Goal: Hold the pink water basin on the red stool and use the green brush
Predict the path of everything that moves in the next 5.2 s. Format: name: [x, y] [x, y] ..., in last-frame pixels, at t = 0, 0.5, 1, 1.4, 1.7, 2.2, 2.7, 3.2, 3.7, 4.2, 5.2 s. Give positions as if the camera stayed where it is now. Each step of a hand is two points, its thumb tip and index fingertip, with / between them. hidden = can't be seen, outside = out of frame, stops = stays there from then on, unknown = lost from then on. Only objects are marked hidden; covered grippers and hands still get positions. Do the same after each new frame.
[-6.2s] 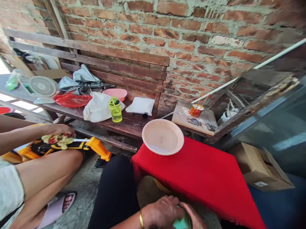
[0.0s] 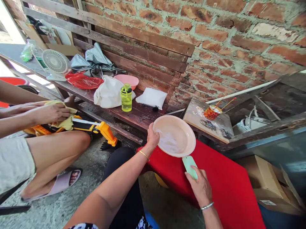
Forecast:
green scrub brush: [190, 167] [189, 165] [262, 224] [211, 190] outside [217, 203] [212, 200] outside [212, 213] outside hidden
right hand: [189, 172]/[191, 167] [188, 170]/[190, 165] [254, 216]/[257, 222] [210, 200]/[211, 194] outside [214, 211]/[215, 204] [210, 209]/[211, 204] outside [212, 222]/[218, 213] outside unknown

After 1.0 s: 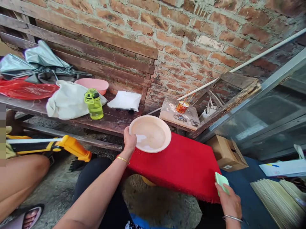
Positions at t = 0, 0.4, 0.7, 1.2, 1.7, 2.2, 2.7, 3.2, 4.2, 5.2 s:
green scrub brush: [222, 183] [187, 171] [226, 193] [192, 180] [188, 179] [231, 205] [190, 189] [242, 211] hidden [202, 162]
right hand: [216, 179]/[220, 183] [187, 180]/[188, 174] [221, 190]/[224, 192] [190, 187]/[192, 182] [187, 187]/[188, 182] [226, 207]/[228, 206] [190, 196]/[194, 188] [235, 209]/[241, 213] unknown

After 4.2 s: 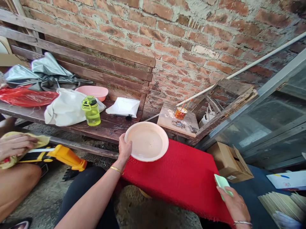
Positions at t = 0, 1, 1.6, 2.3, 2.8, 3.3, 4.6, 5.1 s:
green scrub brush: hidden [203, 172] [212, 168] [178, 154] [198, 158] [185, 146] [219, 169] [186, 158]

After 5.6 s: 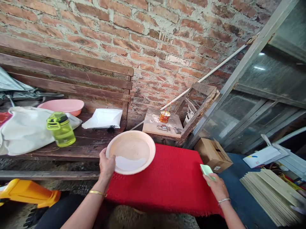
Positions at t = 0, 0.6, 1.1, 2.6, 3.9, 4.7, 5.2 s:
green scrub brush: [207, 172] [177, 160] [206, 172] [225, 190] [238, 216] [194, 220] [222, 203]
right hand: [200, 173]/[202, 174] [177, 167]/[178, 163] [204, 174]/[206, 175] [223, 190]/[226, 192] [237, 218]/[237, 209] [205, 221]/[194, 218] [225, 213]/[222, 202]

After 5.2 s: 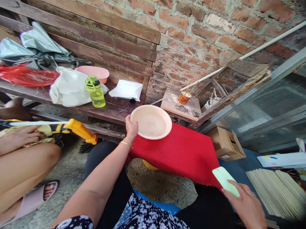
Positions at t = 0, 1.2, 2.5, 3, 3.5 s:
green scrub brush: [226, 181] [202, 158] [191, 164] [197, 166] [180, 162]
right hand: [226, 188]/[225, 181] [199, 163]/[203, 157] [184, 165]/[189, 163] [194, 171]/[196, 168] [181, 170]/[182, 165]

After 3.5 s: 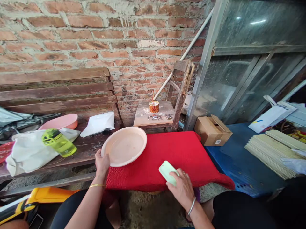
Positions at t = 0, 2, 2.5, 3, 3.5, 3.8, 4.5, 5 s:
green scrub brush: [169, 172] [235, 168] [228, 165] [229, 167] [206, 170] [215, 169] [220, 171] [227, 171]
right hand: [172, 180]/[172, 174] [231, 168]/[233, 168] [227, 167]/[228, 167] [228, 168]/[227, 169] [207, 176]/[207, 173] [212, 175]/[213, 173] [216, 174]/[218, 173] [220, 173]/[222, 172]

